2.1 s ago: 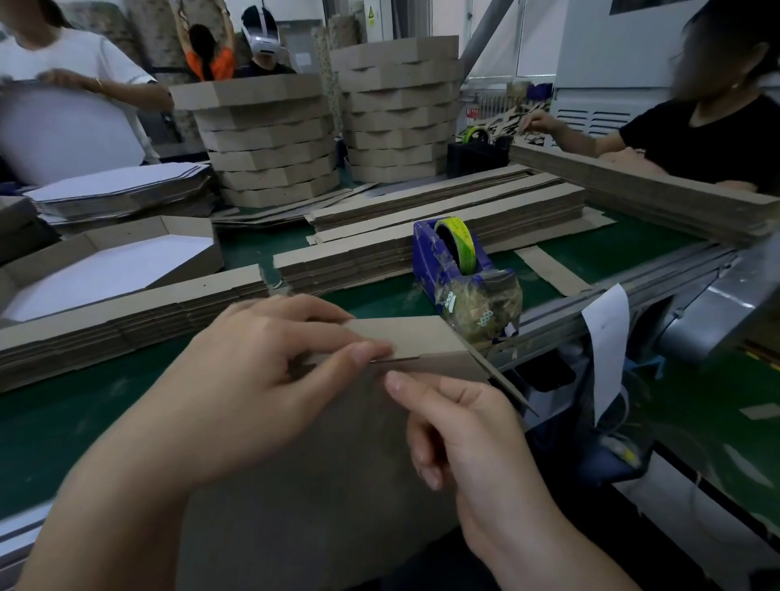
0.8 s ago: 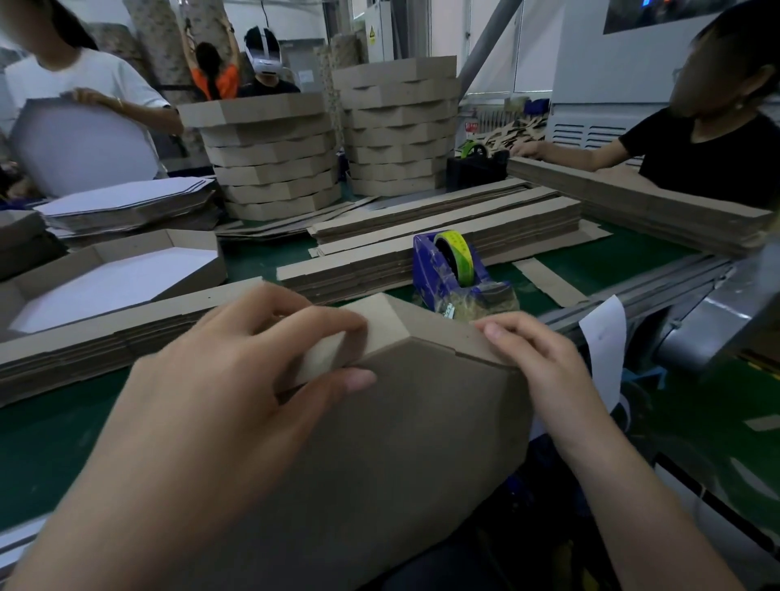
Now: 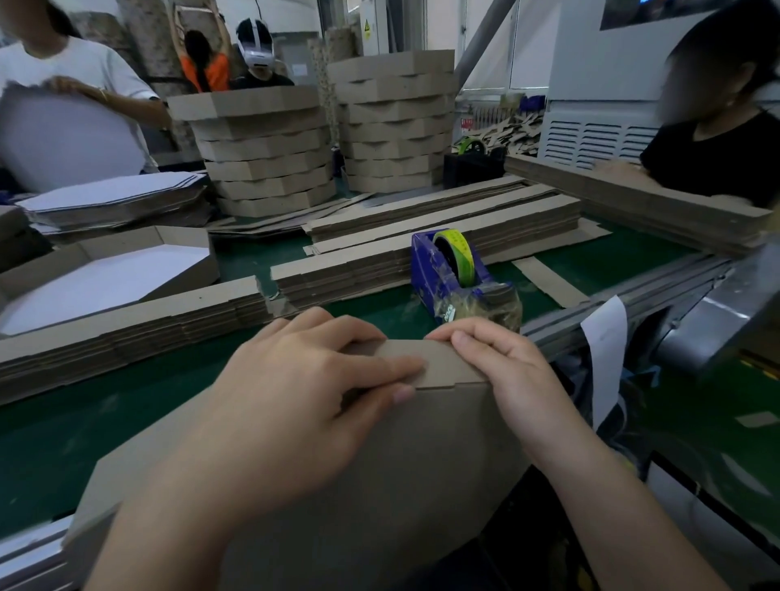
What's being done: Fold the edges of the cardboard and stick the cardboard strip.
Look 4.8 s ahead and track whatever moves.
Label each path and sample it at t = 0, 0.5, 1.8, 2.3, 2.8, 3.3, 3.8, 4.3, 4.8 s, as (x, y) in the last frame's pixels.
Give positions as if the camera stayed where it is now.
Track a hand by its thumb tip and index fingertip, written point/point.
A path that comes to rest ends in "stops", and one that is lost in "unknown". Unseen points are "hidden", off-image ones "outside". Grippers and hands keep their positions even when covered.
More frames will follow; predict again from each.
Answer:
octagonal cardboard tray with white inside: (329, 481) (320, 472) (322, 449) (327, 456) (327, 457) (332, 456) (335, 468) (335, 467) (327, 464)
left hand: (406, 381)/(423, 375) (398, 376)/(418, 367) (390, 372)/(407, 362) (397, 376)/(415, 367) (399, 376)/(417, 366) (402, 370)/(415, 364) (399, 380)/(408, 370) (390, 381)/(423, 371) (440, 360)/(410, 367)
right hand: (450, 332)/(424, 344) (505, 257)/(496, 280) (473, 252)/(481, 286) (486, 264)/(489, 268) (512, 293)/(526, 304) (523, 316)/(525, 324) (415, 378)/(412, 415) (423, 398)/(409, 435) (396, 402)/(393, 434)

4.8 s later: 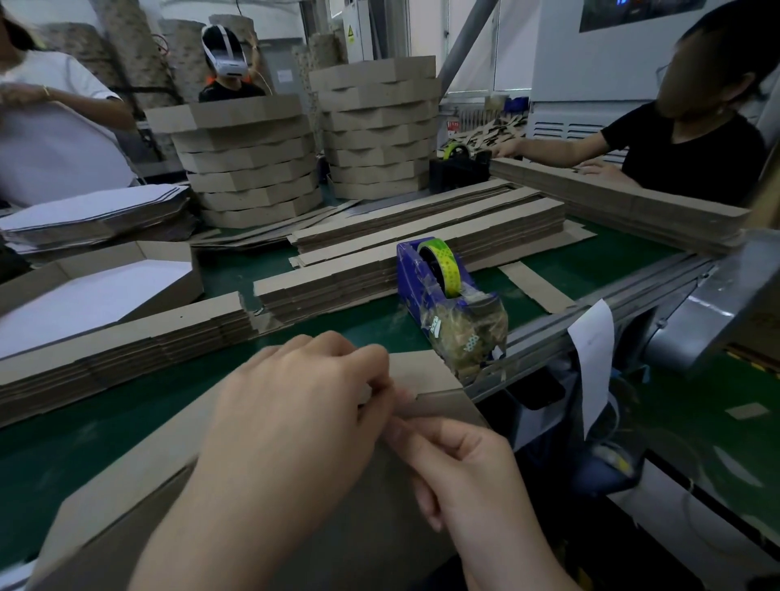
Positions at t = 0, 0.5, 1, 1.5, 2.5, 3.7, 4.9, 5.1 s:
octagonal cardboard tray with white inside: (305, 500) (300, 502) (294, 491) (300, 493) (286, 552) (295, 557) (295, 565) (293, 553)
left hand: (419, 386)/(390, 392) (373, 431)/(363, 397) (400, 407)/(374, 386) (392, 395)/(395, 357) (382, 388)/(382, 344) (384, 401)/(374, 354) (384, 420)/(399, 379) (381, 414)/(394, 377)
right hand: (378, 428)/(375, 462) (474, 354)/(458, 379) (398, 344)/(404, 371) (453, 278)/(447, 281) (505, 312)/(520, 320) (424, 313)/(434, 339) (408, 389)/(456, 402) (423, 395)/(473, 408)

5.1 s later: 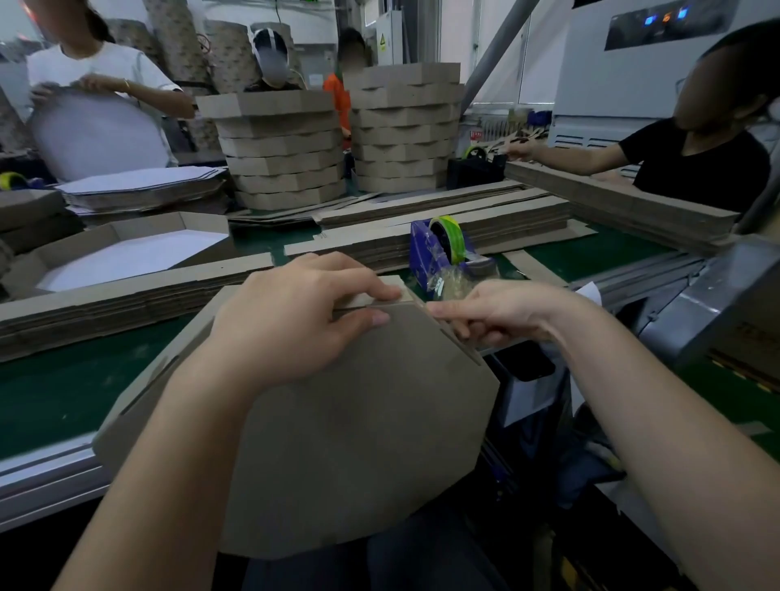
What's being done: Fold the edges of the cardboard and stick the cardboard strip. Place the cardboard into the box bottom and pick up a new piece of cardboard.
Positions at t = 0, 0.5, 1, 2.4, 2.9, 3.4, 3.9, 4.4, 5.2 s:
octagonal cardboard tray with white inside: (314, 414) (315, 414) (315, 413) (314, 415) (307, 417) (302, 416) (131, 10) (34, 44) (120, 229)
left hand: (389, 310)/(401, 290) (388, 310)/(384, 293) (389, 307)/(382, 290) (392, 314)/(401, 275) (383, 314)/(389, 279) (328, 326)/(315, 237) outside (19, 82)/outside (71, 299)/(83, 274)
right hand: (422, 313)/(463, 337) (475, 252)/(474, 260) (495, 280)/(497, 284) (405, 279)/(421, 288) (395, 300)/(445, 320) (325, 324)/(300, 242) outside (67, 63)/outside (137, 269)/(110, 252)

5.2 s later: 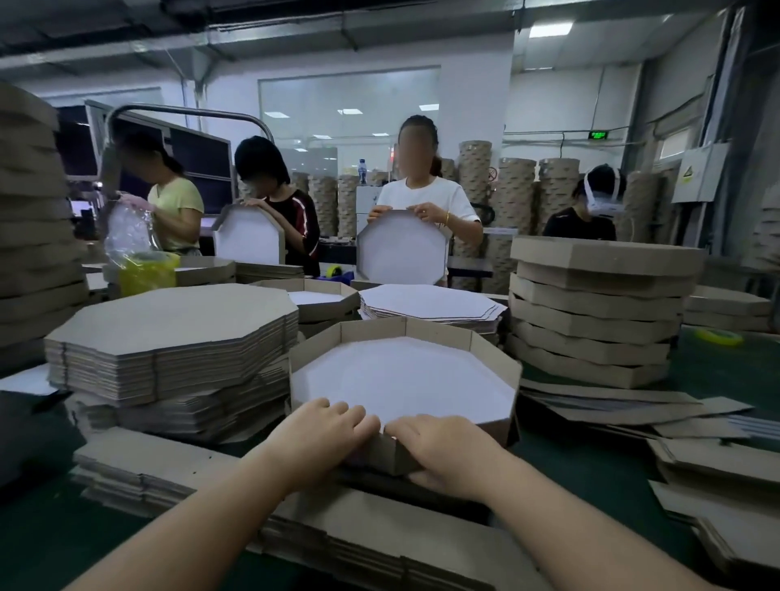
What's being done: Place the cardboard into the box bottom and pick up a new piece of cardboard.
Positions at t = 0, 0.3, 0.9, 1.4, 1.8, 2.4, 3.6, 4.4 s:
octagonal cardboard tray with white inside: (405, 388) (406, 394) (407, 399) (404, 398) (406, 399) (407, 398) (421, 434) (421, 434)
flat octagonal cardboard panel: (173, 314) (173, 314) (173, 314) (173, 314) (173, 314) (173, 314) (274, 339) outside
left hand: (328, 474)/(352, 445) (368, 451)/(383, 423) (365, 450)/(371, 432) (368, 460)/(384, 440) (402, 458)/(394, 451) (371, 447)/(381, 438) (227, 432)/(287, 390) (371, 490)/(346, 461)
right hand: (406, 465)/(387, 426) (415, 466)/(404, 443) (403, 480)/(419, 469) (401, 479)/(422, 471) (414, 477)/(426, 471) (372, 450)/(400, 465) (407, 338)/(393, 347) unknown

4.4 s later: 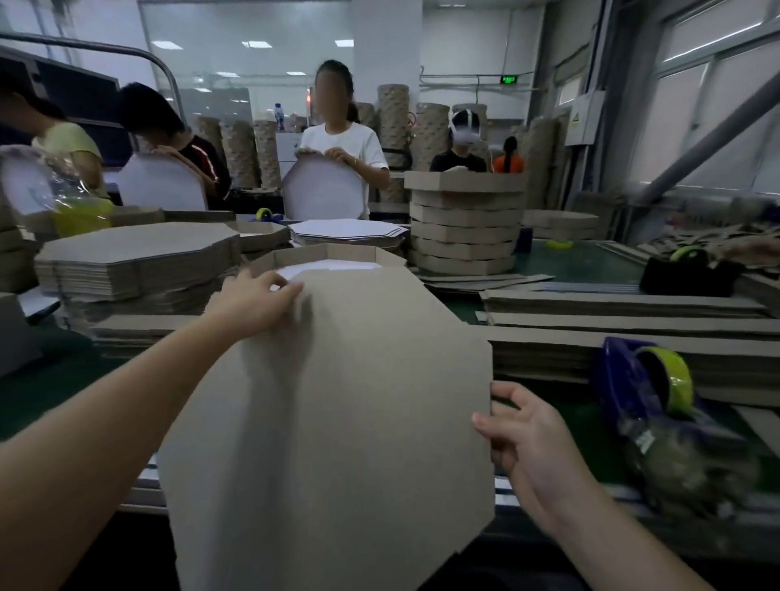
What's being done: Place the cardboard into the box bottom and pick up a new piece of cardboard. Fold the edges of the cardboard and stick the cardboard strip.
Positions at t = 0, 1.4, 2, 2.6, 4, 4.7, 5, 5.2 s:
flat octagonal cardboard panel: (335, 439) (428, 461) (428, 461) (428, 461) (437, 510) (432, 511) (432, 505) (438, 494)
long creased cardboard strip: hidden (270, 327) (320, 315) (371, 276) (617, 423) (574, 426) (563, 403) (586, 373)
left hand: (300, 281)/(287, 284) (329, 340)/(333, 319) (350, 329)/(373, 308) (266, 316)/(275, 289) (495, 396)/(530, 367) (521, 419)/(517, 380) (497, 412)/(497, 350) (450, 385)/(426, 360)
right hand: (469, 419)/(467, 392) (477, 334)/(469, 364) (361, 335)/(367, 292) (408, 280)/(403, 254) (629, 448)/(607, 393) (589, 472)/(561, 389) (550, 417)/(542, 370) (597, 397)/(578, 355)

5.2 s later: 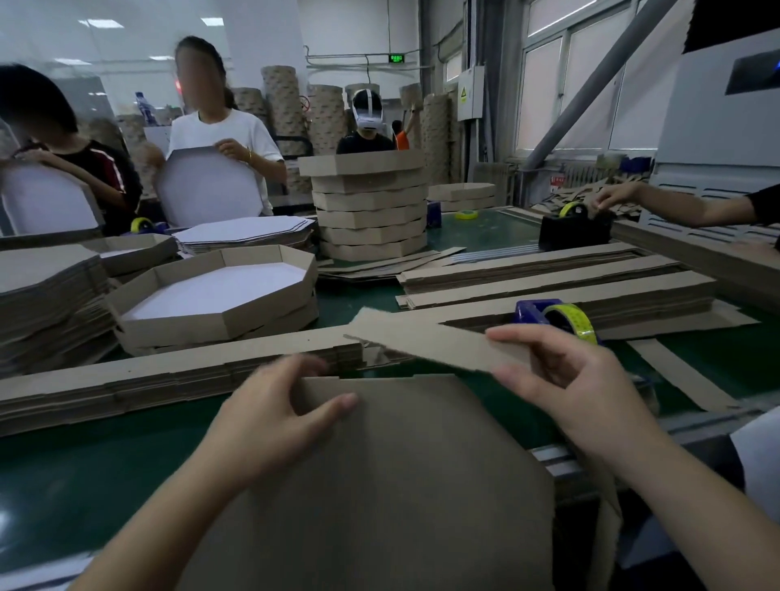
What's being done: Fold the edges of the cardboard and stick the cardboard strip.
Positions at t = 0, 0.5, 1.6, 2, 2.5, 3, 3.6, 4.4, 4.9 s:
flat octagonal cardboard panel: (378, 506) (388, 521) (400, 531) (410, 538) (410, 539) (415, 541) (427, 538) (410, 546) (407, 553)
long creased cardboard strip: (494, 356) (453, 375) (437, 395) (459, 407) (468, 410) (485, 420) (501, 418) (494, 423) (484, 423)
left hand: (360, 397)/(334, 370) (354, 423)/(289, 432) (352, 448)/(286, 424) (420, 428)/(455, 398) (428, 439)/(473, 425) (439, 448)/(485, 427) (452, 448)/(499, 415) (432, 448)/(448, 434) (425, 453)/(431, 434)
right hand: (507, 381)/(484, 336) (465, 391)/(439, 357) (450, 438)/(418, 380) (454, 439)/(423, 383) (546, 359)/(527, 346) (607, 360)/(610, 368) (632, 407)/(647, 440) (464, 451)/(447, 457) (435, 432)/(430, 478)

